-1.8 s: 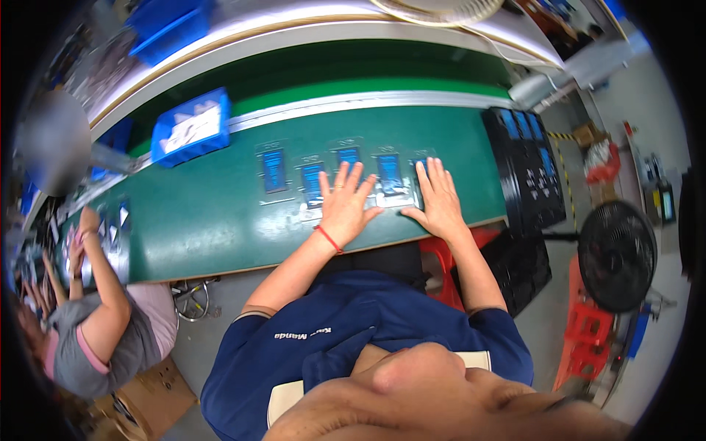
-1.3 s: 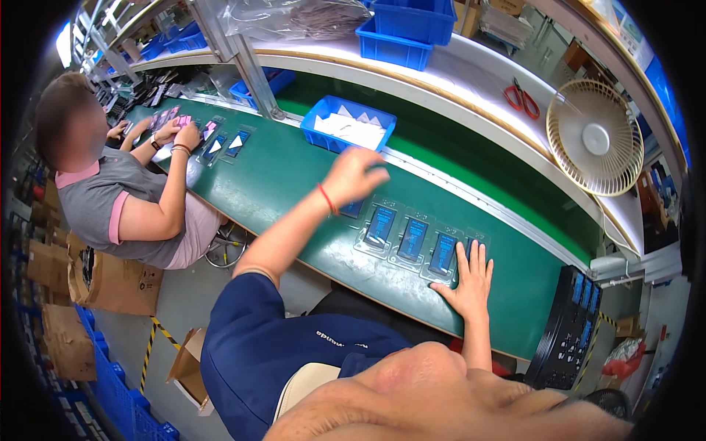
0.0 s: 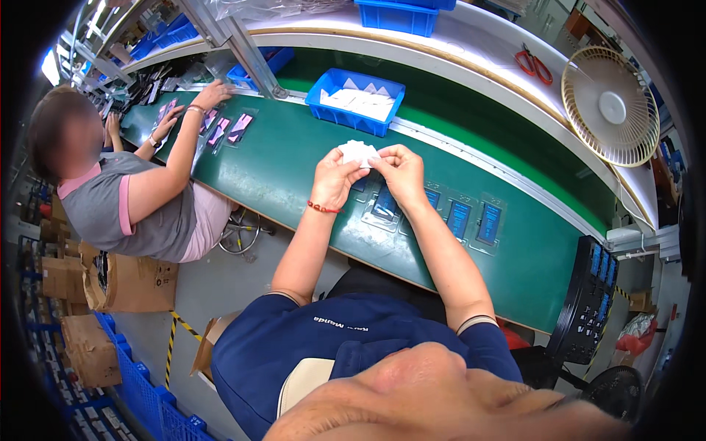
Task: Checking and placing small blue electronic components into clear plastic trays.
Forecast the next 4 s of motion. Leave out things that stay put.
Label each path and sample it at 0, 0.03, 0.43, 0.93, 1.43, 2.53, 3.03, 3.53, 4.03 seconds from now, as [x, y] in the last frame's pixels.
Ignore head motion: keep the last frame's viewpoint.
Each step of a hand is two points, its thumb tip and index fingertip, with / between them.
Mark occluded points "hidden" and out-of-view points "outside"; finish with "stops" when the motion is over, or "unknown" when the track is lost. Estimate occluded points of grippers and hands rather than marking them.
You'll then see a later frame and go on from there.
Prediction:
clear tray with blue battery: [489, 224] [489, 224] [489, 224] [489, 224] [489, 224] [489, 224] [489, 224] [432, 203] [373, 180]
bunch of white triangular pieces: [357, 153] [355, 155] [336, 169] [343, 172] [380, 191] [426, 219] [341, 97] hidden hidden
large clear plastic bag: hidden hidden hidden hidden hidden hidden hidden [254, 306] [291, 324]
left hand: [357, 155]/[354, 142] [354, 158]/[351, 145] [333, 169]/[329, 158] [339, 172]/[336, 162] [380, 195]/[381, 172] [431, 229]/[438, 215] [341, 97]/[335, 80] [349, 232]/[340, 216] [310, 326]/[283, 337]
right hand: [370, 162]/[378, 153] [367, 162]/[374, 155] [357, 167]/[359, 165] [369, 178]/[370, 170] [399, 198]/[403, 182] [442, 229]/[450, 219] [477, 230]/[496, 211] [401, 238]/[414, 196] [367, 192]/[376, 154]

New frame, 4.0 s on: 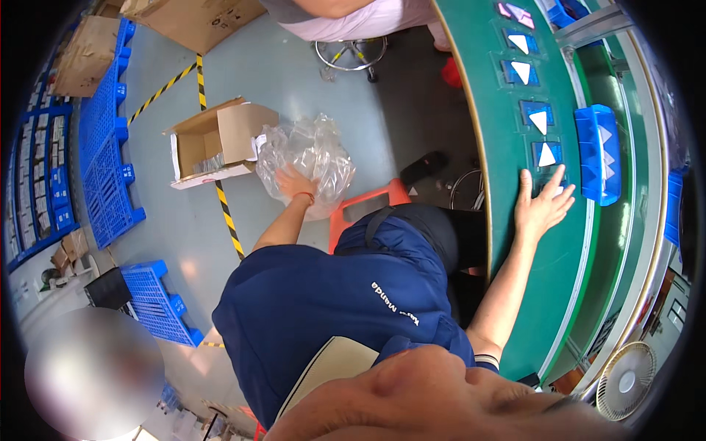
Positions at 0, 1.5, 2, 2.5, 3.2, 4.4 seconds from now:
clear tray with blue battery: [546, 180] [565, 212] stops
large clear plastic bag: [306, 163] [267, 117] [531, 270] [558, 401] [555, 373] [560, 407]
right hand: [523, 172]/[563, 166] [458, 209]/[520, 192] [502, 244]/[558, 269] [508, 397]/[510, 403] [506, 380]/[502, 386] [525, 389]/[531, 377]

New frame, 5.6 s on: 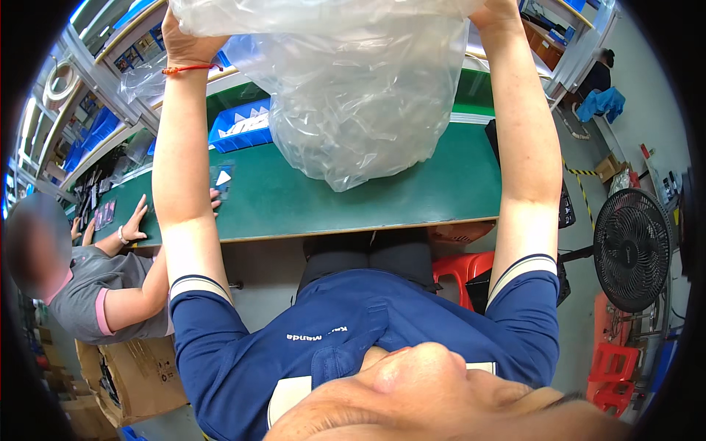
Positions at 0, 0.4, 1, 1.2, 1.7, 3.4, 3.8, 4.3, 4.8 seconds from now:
large clear plastic bag: [353, 88] [351, 128] [368, 131] [338, 115] [251, 113] [271, 292] [295, 311] [281, 318] [283, 321]
left hand: outside [283, 87]/[308, 90] [294, 116]/[301, 102] [261, 113]/[270, 102] [216, 133]/[222, 119] [226, 344]/[224, 337] [250, 348]/[246, 343] [268, 351]/[265, 349] [278, 353]/[281, 358]
right hand: outside [376, 63]/[377, 64] [356, 199]/[361, 184] [356, 218]/[347, 193] [374, 138]/[379, 116] [385, 206]/[388, 174] [390, 199]/[392, 169] [288, 273]/[262, 262] [303, 300]/[290, 299]

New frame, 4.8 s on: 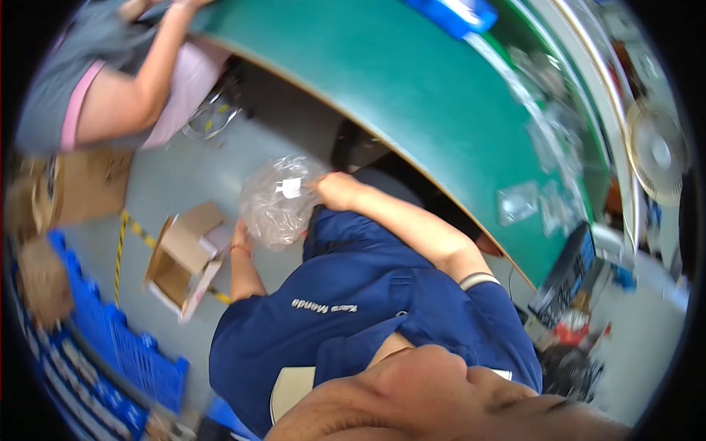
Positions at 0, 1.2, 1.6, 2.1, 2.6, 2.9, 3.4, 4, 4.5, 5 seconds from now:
large clear plastic bag: [280, 201] hidden hidden hidden hidden [345, 169] stops
clear plastic tray: hidden [545, 166] [519, 157] [526, 180] [533, 205] stops
clear plastic tray: hidden hidden hidden hidden [500, 161] [519, 186] stops
clear plastic tray: hidden hidden hidden [511, 168] [495, 148] [484, 136] [464, 116] [477, 117] stops
clear plastic tray: hidden hidden hidden hidden hidden hidden hidden [568, 213] [545, 213] [541, 216]
left hand: [243, 217]/[240, 220] [486, 168]/[485, 168] [494, 150]/[493, 149] [492, 147]/[490, 151] [491, 149]/[487, 150] [478, 142]/[473, 143] [422, 90]/[417, 90] [420, 89]/[413, 78] [478, 190]/[496, 164] [462, 178]/[481, 152]
right hand: [323, 198]/[308, 186] [525, 175]/[540, 167] [492, 166]/[505, 169] [513, 183]/[516, 185] [500, 166]/[504, 151] [482, 162]/[509, 150] [519, 170]/[539, 172] [560, 215]/[552, 219] [537, 200]/[546, 200] [564, 255]/[569, 259]

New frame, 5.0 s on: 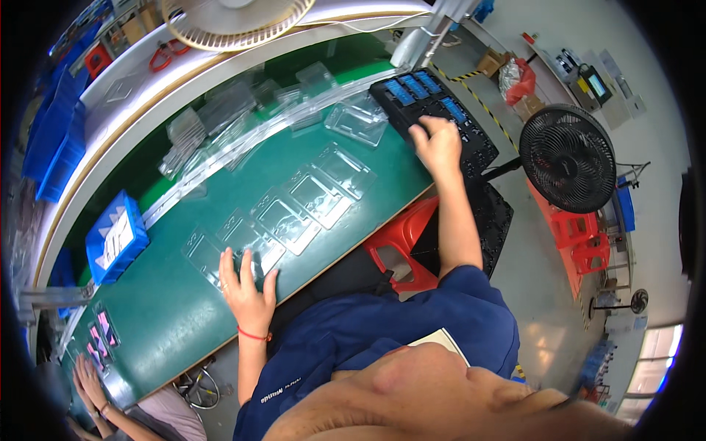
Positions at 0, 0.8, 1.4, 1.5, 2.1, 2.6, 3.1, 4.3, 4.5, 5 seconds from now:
blue battery: hidden hidden hidden hidden hidden hidden [333, 131] [225, 251] [222, 254] [214, 259]
blue battery: hidden hidden hidden hidden hidden hidden hidden [188, 309] [190, 303] [240, 254]
blue battery: hidden hidden hidden hidden hidden hidden hidden [194, 311] [197, 309] [238, 289]
blue battery: hidden hidden hidden hidden hidden hidden hidden [199, 309] [200, 306] [245, 283]
left hand: [271, 272]/[246, 253] [230, 291]/[202, 282] [230, 292]/[210, 285] [231, 291]/[211, 285] [233, 290]/[216, 285] [233, 291]/[217, 287] [292, 266]/[271, 239] [216, 297]/[210, 278] [223, 293]/[212, 278] [276, 284]/[256, 259]
right hand: [414, 130]/[422, 121] [424, 84]/[432, 79] [408, 87]/[419, 78] [407, 87]/[417, 79] [397, 91]/[398, 78] [392, 92]/[403, 77] [326, 142]/[328, 124] [223, 249]/[217, 239] [221, 249]/[211, 237] [270, 234]/[250, 219]

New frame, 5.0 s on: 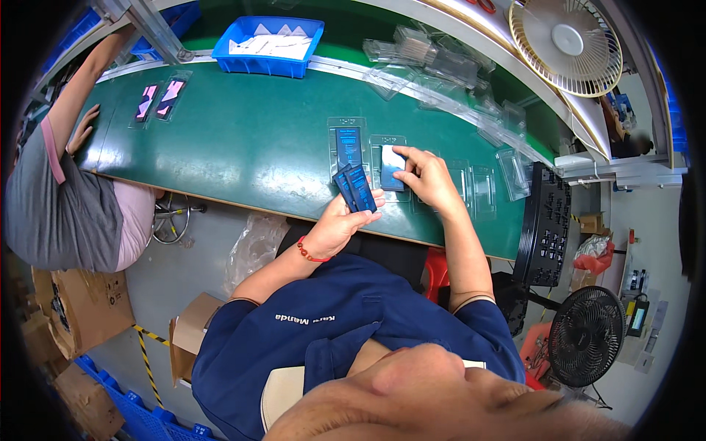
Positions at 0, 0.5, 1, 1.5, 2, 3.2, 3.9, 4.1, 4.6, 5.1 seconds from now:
blue battery: [393, 168] [402, 160] [354, 118] stops
blue battery: [361, 189] [387, 186] [402, 188] [452, 185] [394, 134] stops
blue battery: [345, 187] [355, 183] [366, 182] [406, 195] [432, 200] [426, 155] [414, 148] stops
small bunch of white triangular pieces: hidden hidden hidden hidden hidden hidden [255, 31] [255, 45] [289, 126] [295, 127]
left hand: [372, 214]/[369, 180] [371, 202]/[375, 184] [376, 195]/[376, 178] [404, 207]/[406, 195] [416, 213]/[398, 162] [366, 182]/[365, 141] [252, 36]/[247, 39] [263, 44]/[264, 44] [294, 126]/[299, 113] [301, 127]/[305, 120]
right hand: [399, 176]/[397, 150] [390, 179]/[389, 158] [400, 177]/[405, 154] [429, 185]/[435, 164] [418, 198]/[426, 174] [377, 197]/[416, 150] [369, 191]/[407, 144] [374, 173]/[408, 134] [334, 142]/[333, 137] [368, 140]/[368, 136]

